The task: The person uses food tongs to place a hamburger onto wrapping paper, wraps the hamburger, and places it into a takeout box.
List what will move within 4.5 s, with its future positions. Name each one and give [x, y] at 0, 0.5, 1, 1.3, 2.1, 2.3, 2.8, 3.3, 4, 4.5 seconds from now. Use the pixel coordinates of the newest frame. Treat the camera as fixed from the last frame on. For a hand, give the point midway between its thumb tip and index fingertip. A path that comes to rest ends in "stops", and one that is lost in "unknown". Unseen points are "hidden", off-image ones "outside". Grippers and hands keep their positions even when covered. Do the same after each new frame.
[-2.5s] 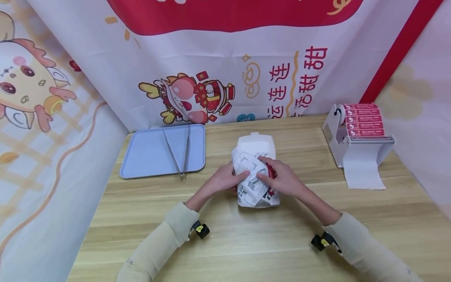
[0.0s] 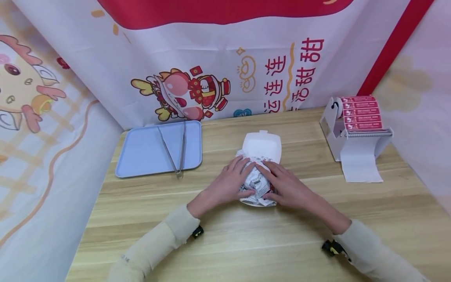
red and white clamshell takeout box: [260, 168] [260, 168] [260, 168] [260, 168] [263, 166] [263, 166] [263, 168] [260, 170] [256, 181] [257, 178]
left hand: [252, 177] [249, 176] [250, 177] [252, 176] [256, 184] [256, 183] [256, 184] [256, 184] [245, 184] [236, 167]
right hand: [256, 180] [256, 181] [257, 178] [261, 172] [274, 139] [274, 136] [272, 142] [267, 148] [262, 173] [262, 161]

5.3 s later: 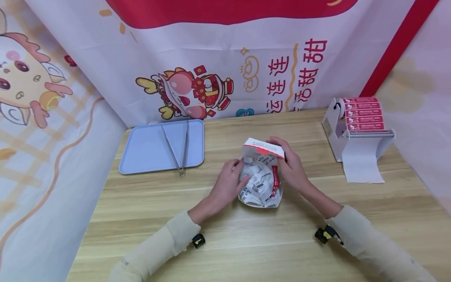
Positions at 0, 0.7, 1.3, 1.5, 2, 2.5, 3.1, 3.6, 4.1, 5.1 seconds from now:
paper-wrapped hamburger: [259, 183] [261, 183] [264, 183] [263, 181] [263, 180] [261, 183] [260, 188] [261, 194] [259, 193] [250, 191]
left hand: [244, 167] [247, 169] [262, 187] [263, 185] [267, 203] [240, 185] [244, 180] [243, 183] [242, 178] [239, 180]
right hand: [269, 146] [266, 147] [267, 157] [267, 157] [266, 156] [265, 160] [260, 172] [259, 186] [255, 179] [246, 182]

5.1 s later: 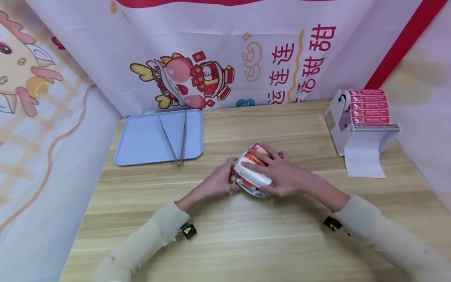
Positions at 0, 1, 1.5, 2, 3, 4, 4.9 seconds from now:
left hand: [239, 174] [235, 178] [238, 194] [237, 189] [239, 187] [241, 191] [238, 191]
right hand: [246, 177] [241, 185] [241, 183] [238, 184] [237, 189] stops

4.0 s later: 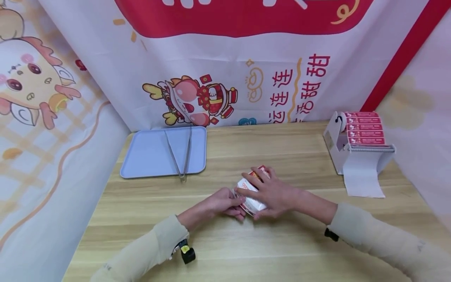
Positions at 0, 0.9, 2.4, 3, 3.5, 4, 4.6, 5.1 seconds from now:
left hand: [242, 204] [240, 204] [239, 206] [235, 188] [247, 187] [238, 190] [241, 202] [241, 203]
right hand: [240, 204] [240, 203] [240, 198] [245, 190] [247, 192] [245, 197] [243, 194] [243, 198]

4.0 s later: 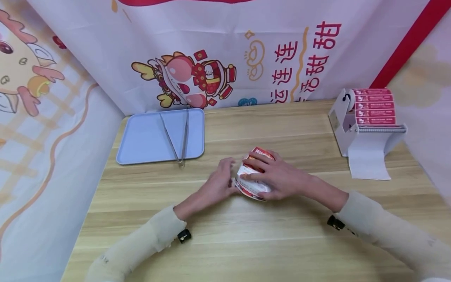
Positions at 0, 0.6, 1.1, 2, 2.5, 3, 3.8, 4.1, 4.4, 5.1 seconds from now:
red and white clamshell takeout box: [256, 174] [254, 174] [254, 174] [255, 175] [255, 176] [255, 175] [256, 175] [257, 172] [257, 170] [258, 161]
left hand: [237, 177] [241, 190] [241, 191] [241, 191] [244, 193] [244, 189] [244, 190] [231, 185] [242, 171] [246, 168]
right hand: [245, 185] [243, 182] [243, 186] [240, 182] [240, 182] [239, 182] [240, 181] [244, 172] [251, 179] [255, 166]

